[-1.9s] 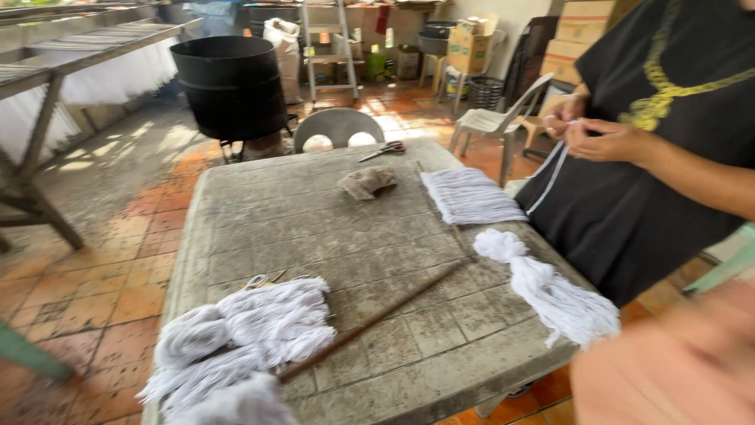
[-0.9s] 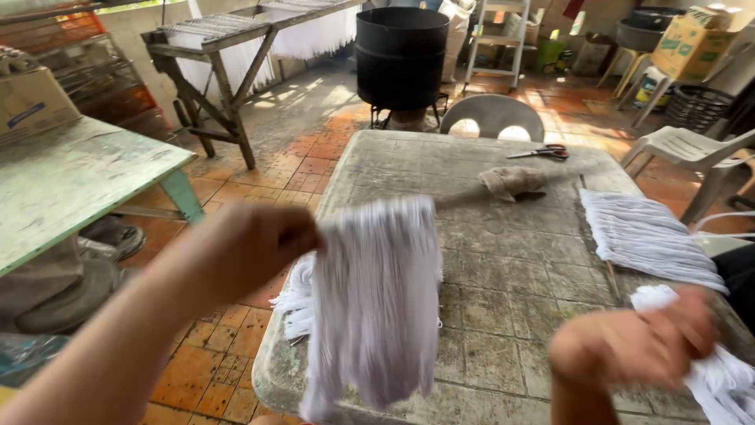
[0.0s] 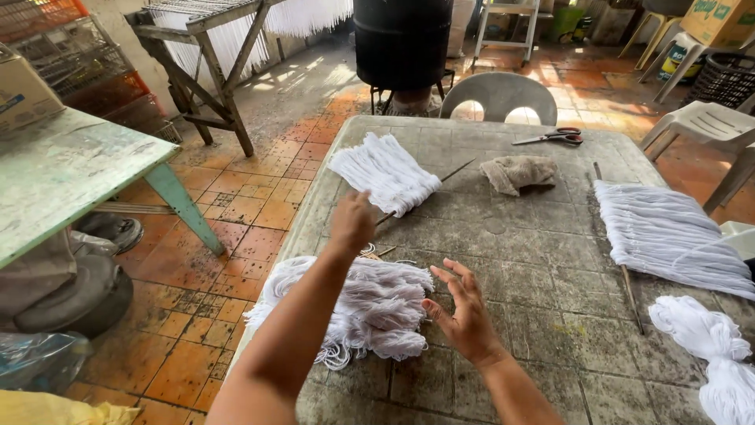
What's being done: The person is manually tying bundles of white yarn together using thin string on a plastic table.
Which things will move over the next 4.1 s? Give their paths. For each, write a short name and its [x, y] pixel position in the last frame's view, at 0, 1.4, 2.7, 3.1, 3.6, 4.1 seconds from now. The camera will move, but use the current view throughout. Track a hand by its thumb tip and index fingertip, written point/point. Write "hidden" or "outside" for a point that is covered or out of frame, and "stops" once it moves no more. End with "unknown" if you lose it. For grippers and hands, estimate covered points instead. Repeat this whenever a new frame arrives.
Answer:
small bunch of matchsticks: [381, 250] [386, 257] [413, 269] [467, 319] [466, 328] [467, 317]
left hand: [375, 209]/[369, 192] [376, 258]/[375, 261] [415, 264]/[420, 267] [464, 312]/[466, 317] [464, 327]/[468, 326] [465, 323]/[465, 318]
right hand: [424, 303]/[433, 269] [404, 277]/[394, 266] [427, 296]/[429, 284] [470, 317]/[474, 309] [471, 335]/[469, 323] [468, 322]/[476, 308]

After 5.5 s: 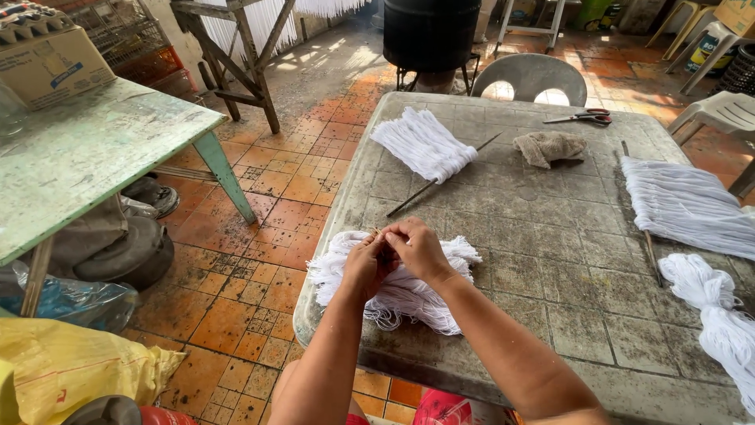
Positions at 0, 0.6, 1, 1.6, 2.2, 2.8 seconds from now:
small bunch of matchsticks: [382, 237] [436, 238] [440, 250] [434, 246] [421, 245] [407, 243]
left hand: [381, 235]/[391, 235] [445, 246]/[450, 247] [448, 264]/[447, 252] [452, 253]/[449, 241] [429, 260]/[435, 252] [408, 248]/[403, 241]
right hand: [387, 233]/[386, 231] [454, 226]/[422, 217] [443, 231]/[425, 223] [438, 235]/[432, 221] [451, 223]/[426, 217] [410, 246]/[411, 238]

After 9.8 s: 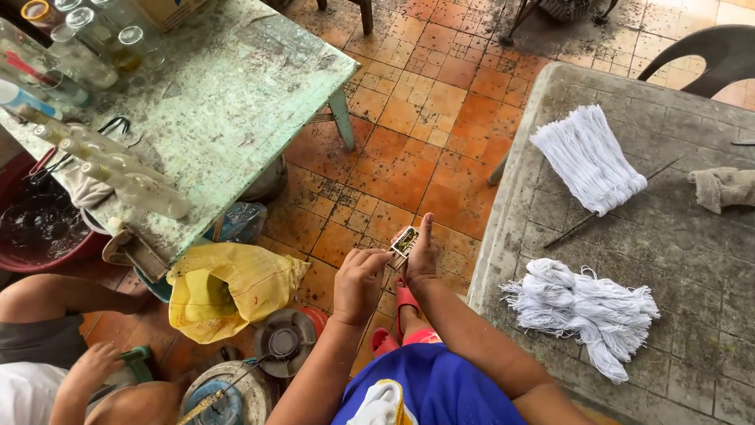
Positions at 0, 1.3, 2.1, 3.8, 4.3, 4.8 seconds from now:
small bunch of matchsticks: [395, 253] [383, 269] hidden hidden hidden hidden
small matchbox: [403, 243] [382, 255] [379, 270] [76, 201] hidden hidden
left hand: [384, 258]/[391, 258] [386, 287]/[382, 280] [400, 298]/[372, 232] [76, 202]/[64, 205] [74, 234]/[89, 234] [201, 253]/[205, 248]
right hand: [429, 215]/[401, 235] [390, 220]/[368, 241] [375, 229]/[356, 254] unknown

